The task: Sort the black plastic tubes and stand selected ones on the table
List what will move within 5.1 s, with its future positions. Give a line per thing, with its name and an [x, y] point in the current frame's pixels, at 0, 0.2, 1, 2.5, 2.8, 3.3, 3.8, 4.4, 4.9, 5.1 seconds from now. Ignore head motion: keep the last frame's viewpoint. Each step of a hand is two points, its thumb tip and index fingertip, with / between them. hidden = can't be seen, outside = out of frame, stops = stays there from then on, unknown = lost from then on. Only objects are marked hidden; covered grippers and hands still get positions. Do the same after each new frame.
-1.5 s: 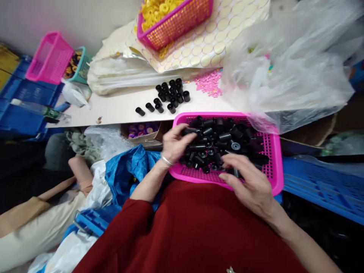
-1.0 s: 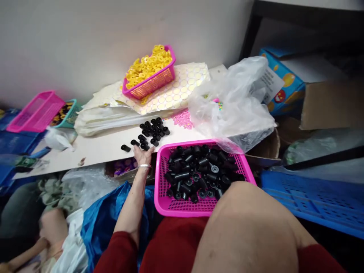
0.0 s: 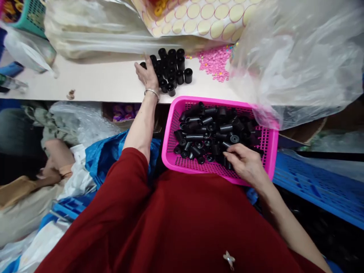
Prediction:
black plastic tube: hidden hidden [240, 144] [245, 164] [248, 159] [266, 157] [244, 158] [269, 171] [286, 175] [291, 179]
left hand: [141, 57]/[133, 65] [139, 56]/[130, 64] [198, 148]/[202, 151] [224, 153]/[224, 147] [223, 150]/[227, 148] [210, 163]/[215, 154] [215, 148]/[215, 146] [235, 151]/[236, 153] [225, 153]/[231, 161] [212, 149]/[216, 158]
right hand: [226, 150]/[227, 154] [209, 146]/[205, 145] [239, 149]/[242, 142] [245, 167]/[252, 161] [244, 161]/[255, 156] [257, 156]/[262, 150] [245, 164]/[246, 157] [257, 169]/[263, 163] [273, 169]/[275, 166] [277, 172]/[281, 170]

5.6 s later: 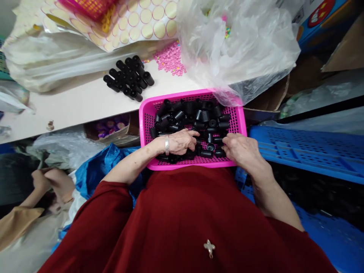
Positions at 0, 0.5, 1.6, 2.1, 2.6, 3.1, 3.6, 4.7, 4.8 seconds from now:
right hand: [224, 144]/[225, 150] [206, 145]/[209, 148] [212, 130]/[214, 127] [204, 142]/[201, 140] [193, 134]/[187, 131] [201, 141]/[200, 142] [200, 136]/[192, 136] [203, 138]/[206, 129] [206, 139]/[206, 130]

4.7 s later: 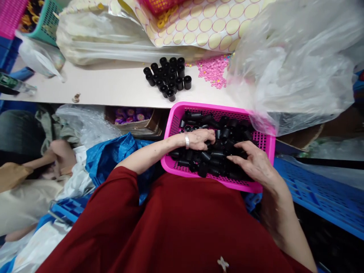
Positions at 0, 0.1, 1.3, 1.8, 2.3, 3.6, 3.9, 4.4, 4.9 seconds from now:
left hand: [206, 149]/[212, 148] [204, 153]/[211, 151] [185, 127]/[186, 126] [191, 134]/[188, 133] [202, 138]/[198, 136] [201, 121]/[200, 123] [176, 157]/[184, 150] [198, 139]/[196, 124] [189, 135]/[187, 132]
right hand: [229, 155]/[232, 147] [231, 157]/[231, 147] [211, 118]/[206, 118] unknown

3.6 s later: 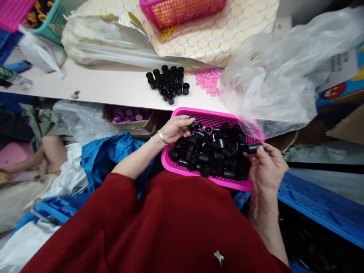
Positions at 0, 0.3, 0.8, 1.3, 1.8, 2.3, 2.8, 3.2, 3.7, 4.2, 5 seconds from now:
left hand: [196, 122]/[195, 125] [172, 155]/[179, 149] [193, 139]/[191, 126] [185, 135]/[183, 132] [170, 132]/[171, 130] [172, 133]/[170, 130] [180, 148]/[185, 149] [197, 139]/[201, 128] [183, 150]/[184, 154] [180, 138]/[182, 140] [194, 162]/[195, 163]
right hand: [255, 146]/[256, 144] [214, 169]/[211, 158] [207, 146]/[209, 135] [208, 152]/[203, 152] [211, 149]/[207, 146] [200, 155]/[200, 155] [210, 155]/[211, 150] [210, 151]/[207, 149] [199, 162]/[197, 161] [213, 161]/[209, 156] [228, 155]/[229, 150]

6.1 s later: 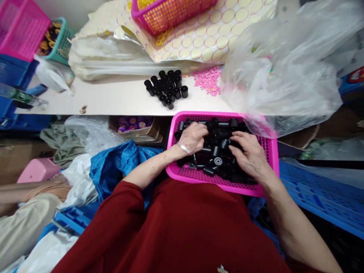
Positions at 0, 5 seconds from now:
pink plastic basket: [223, 152] outside
left hand: [200, 138]/[206, 138] [315, 272]/[292, 243]
right hand: [230, 145]/[226, 139] outside

